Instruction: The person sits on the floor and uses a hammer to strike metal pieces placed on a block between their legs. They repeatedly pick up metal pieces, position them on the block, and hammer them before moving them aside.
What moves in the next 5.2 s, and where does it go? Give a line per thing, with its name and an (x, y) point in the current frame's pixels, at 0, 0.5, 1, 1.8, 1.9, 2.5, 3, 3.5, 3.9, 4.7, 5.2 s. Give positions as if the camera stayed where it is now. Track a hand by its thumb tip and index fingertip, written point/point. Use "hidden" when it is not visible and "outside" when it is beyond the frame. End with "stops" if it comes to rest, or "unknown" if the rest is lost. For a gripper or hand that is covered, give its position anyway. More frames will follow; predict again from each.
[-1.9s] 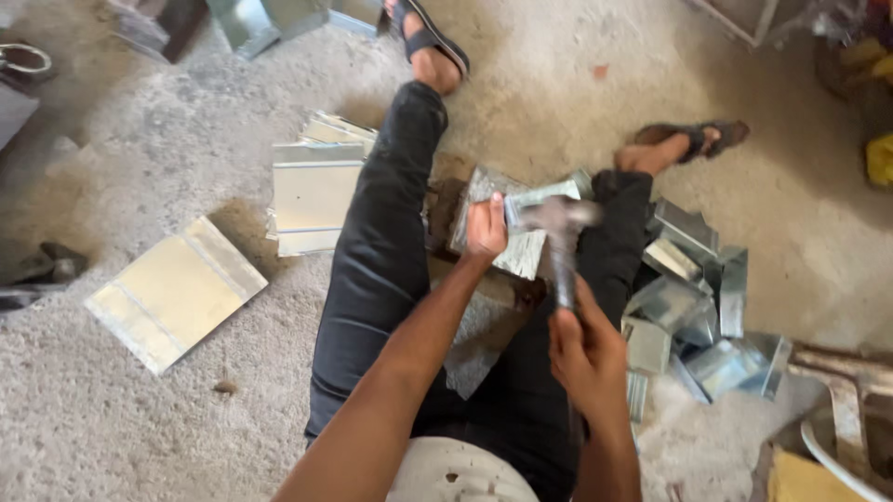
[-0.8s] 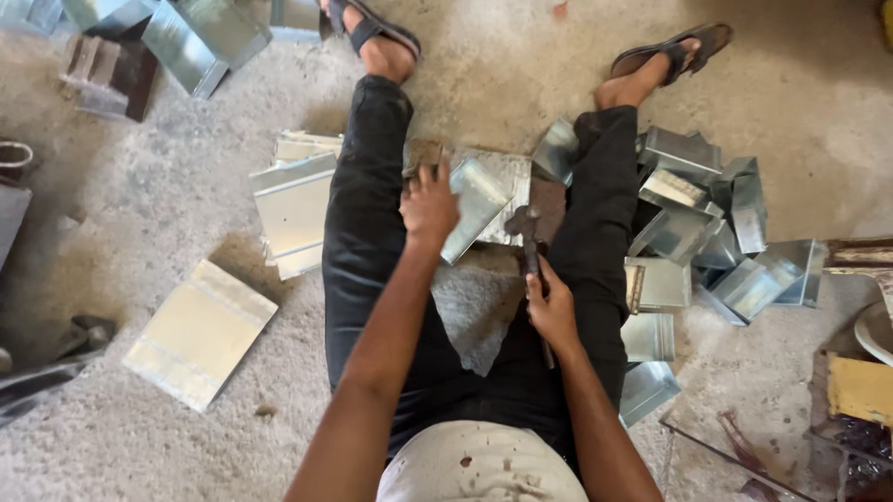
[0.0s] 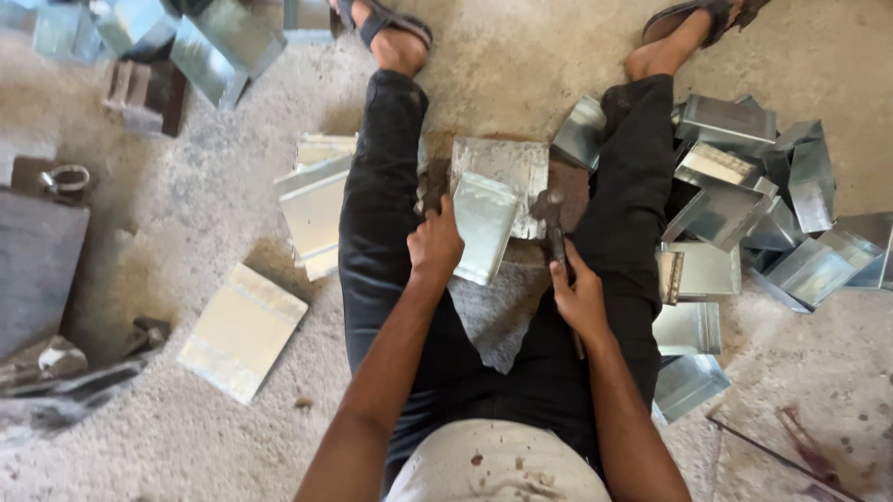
ball-peen hammer: (560, 254) (547, 260) (545, 262) (546, 250) (534, 251) (521, 261) (540, 256) (542, 247) (553, 268) (552, 258) (552, 258)
folded sheet-metal tray: (481, 227) (475, 239) (487, 230) (522, 217) (522, 214) (519, 207) (509, 226) (392, 194) hidden hidden hidden
folded sheet-metal tray: (689, 386) (689, 386) (689, 386) (689, 386) (689, 386) (689, 386) (689, 386) (689, 386) (689, 386) (689, 386) (665, 399)
left hand: (447, 230)/(441, 202) (455, 281)/(438, 282) (445, 235)/(400, 193) (557, 139)/(565, 152) (557, 138)/(568, 152) (562, 152)/(553, 149) (533, 179)/(554, 137) (349, 205)/(322, 177) (243, 115)/(250, 93) (407, 253)/(416, 246) (420, 251)/(429, 245)
right hand: (553, 262)/(563, 237) (537, 270)/(544, 246) (538, 279)/(539, 258) (541, 257)/(531, 258) (527, 249)/(514, 251) (514, 241)/(511, 258) (539, 239)/(530, 252) (540, 266)/(547, 243) (569, 292)/(574, 270) (643, 386)/(696, 416) (647, 396)/(664, 406)

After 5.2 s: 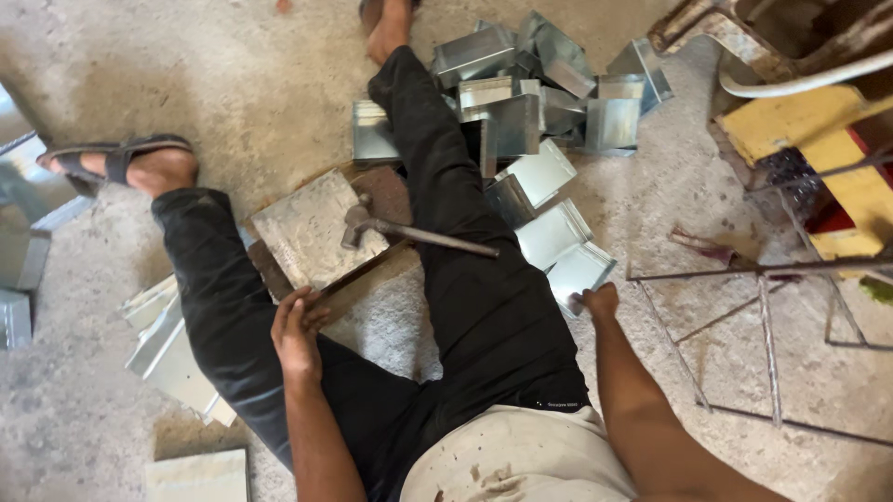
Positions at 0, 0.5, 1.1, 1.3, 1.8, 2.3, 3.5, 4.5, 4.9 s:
ball-peen hammer: (405, 233) (405, 233) (403, 229) (386, 215) (407, 238) (409, 224) (416, 233) (377, 201) (396, 232)
folded sheet-metal tray: (579, 276) (620, 188) (320, 299) (320, 285) (318, 273) (328, 255) (319, 260) (294, 257) (292, 253)
left hand: (298, 302)/(306, 289) (307, 290)/(315, 278) (310, 290)/(303, 273) (309, 282)/(284, 267) (307, 271)/(272, 243) (327, 228)/(335, 195) (319, 217)/(332, 193) (320, 214)/(320, 209) (316, 227)/(306, 213)
right hand: (577, 279)/(595, 277) (629, 187)/(651, 177) (383, 237)/(380, 208) (399, 223)/(393, 187) (404, 245)/(397, 238) (406, 230)/(400, 207) (412, 237)/(405, 216) (386, 214)/(376, 173) (402, 253)/(394, 204)

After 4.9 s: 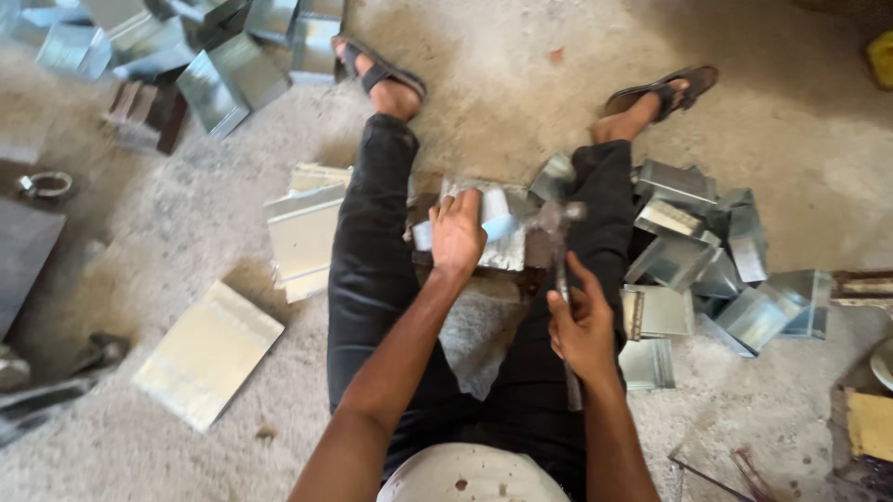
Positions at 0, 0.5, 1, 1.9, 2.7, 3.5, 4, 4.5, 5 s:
ball-peen hammer: (561, 276) (496, 245) (495, 241) (577, 235) (551, 276) (517, 248) (549, 273) (544, 281) (556, 260)
folded sheet-metal tray: (465, 231) (504, 213) (508, 209) (487, 223) (458, 241) (452, 243) (447, 241) (445, 240) (470, 256)
left hand: (471, 224)/(474, 210) (470, 233)/(462, 204) (475, 234)/(468, 208) (454, 233)/(451, 203) (436, 238)/(425, 198) (430, 237)/(423, 196) (424, 232)/(415, 183) (477, 218)/(471, 205) (481, 229)/(499, 215)
right hand: (550, 294)/(567, 255) (490, 266)/(492, 222) (492, 268)/(500, 225) (569, 253)/(582, 222) (545, 284)/(554, 258) (517, 267)/(520, 243) (544, 276)/(553, 258) (539, 281)/(545, 269) (539, 284)/(566, 254)

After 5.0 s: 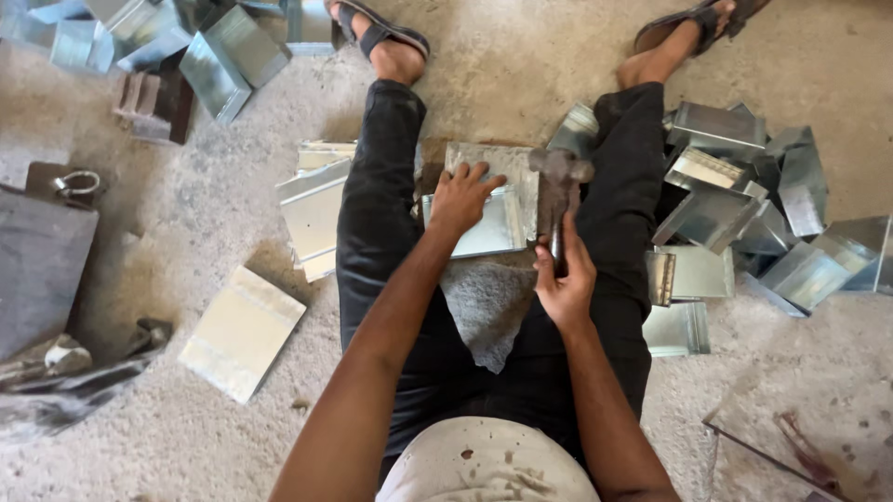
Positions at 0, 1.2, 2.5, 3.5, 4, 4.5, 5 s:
ball-peen hammer: (558, 223) (564, 224) (510, 216) (556, 220) (563, 245) (566, 244) (562, 292)
folded sheet-metal tray: (474, 223) (468, 205) (526, 176) (468, 207) (461, 164) (461, 203) (457, 197)
left hand: (484, 195)/(502, 178) (495, 188)/(493, 185) (493, 199)/(486, 175) (489, 188)/(489, 183) (503, 198)/(493, 187) (508, 176)/(496, 188) (510, 169)/(495, 187)
right hand: (542, 249)/(567, 216) (555, 247)/(570, 198) (512, 248)/(508, 205) (551, 248)/(562, 207) (548, 265)/(576, 229) (550, 276)/(589, 241) (549, 302)/(566, 265)

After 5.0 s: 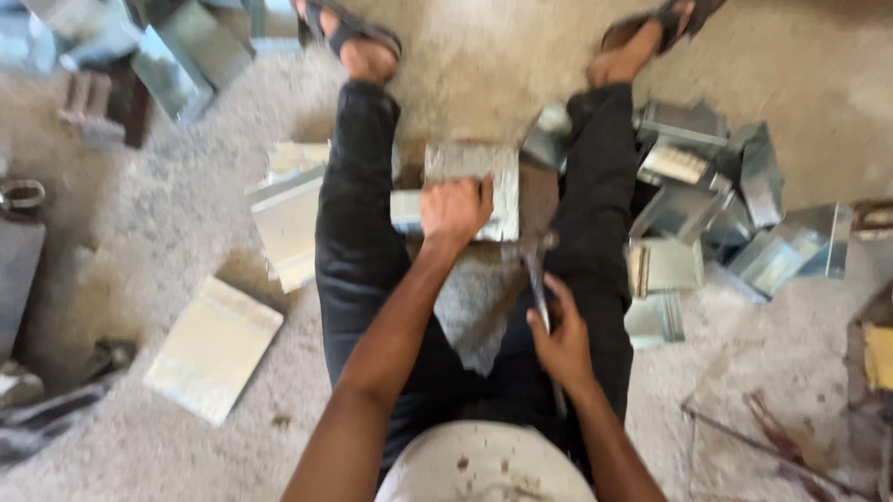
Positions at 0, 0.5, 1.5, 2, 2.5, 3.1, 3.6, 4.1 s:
ball-peen hammer: (541, 304) (567, 290) (528, 275) (528, 265) (530, 246) (516, 233) (513, 215) (517, 241)
folded sheet-metal tray: (435, 209) (512, 174) (469, 182) (464, 195) (466, 193) (451, 189) (444, 159) (449, 188)
left hand: (489, 181)/(474, 199) (463, 181)/(471, 193) (486, 189)/(480, 172) (440, 195)/(427, 178) (450, 190)/(420, 167) (439, 185)/(416, 165) (424, 160)/(396, 137) (425, 197)/(401, 172)
right hand: (529, 314)/(545, 277) (548, 324)/(600, 291) (513, 281)/(534, 250) (512, 273)/(534, 237) (514, 250)/(540, 214) (546, 167)/(583, 128) (490, 226)/(514, 191) (499, 248)/(521, 208)

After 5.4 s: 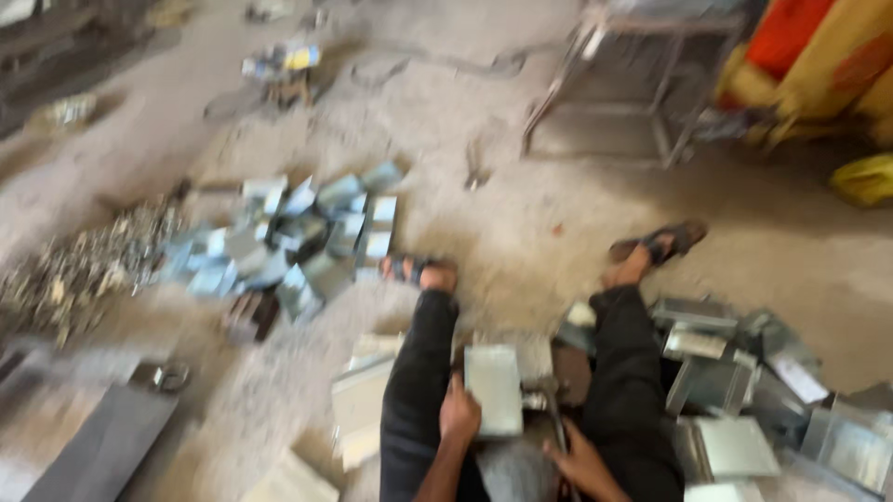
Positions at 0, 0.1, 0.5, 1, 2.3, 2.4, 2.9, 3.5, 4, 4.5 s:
ball-peen hammer: (558, 430) (559, 426) (566, 472) (563, 446) (567, 441) (567, 441) (567, 441) hidden hidden (579, 426)
folded sheet-metal tray: (493, 389) (490, 381) (358, 311) hidden hidden hidden hidden hidden (342, 272) (342, 272)
folded sheet-metal tray: (688, 450) (688, 450) (688, 450) (688, 450) (682, 492) (693, 484) (754, 446) (503, 428) (516, 421) (501, 397)
left hand: (471, 388)/(454, 366) (469, 386)/(452, 362) (346, 349)/(340, 341) (473, 443)/(462, 423) (489, 455)/(488, 439) (493, 450)/(489, 433) (498, 455)/(482, 421) (431, 417)/(450, 403) (479, 424)/(481, 417) (471, 415)/(468, 396)
right hand: (536, 422)/(550, 401) (546, 431)/(554, 414) (550, 471)/(559, 452) (566, 467)/(569, 448) outside outside (813, 493)/outside (566, 432)/(566, 428) (578, 429)/(572, 415) (573, 435)/(584, 417)

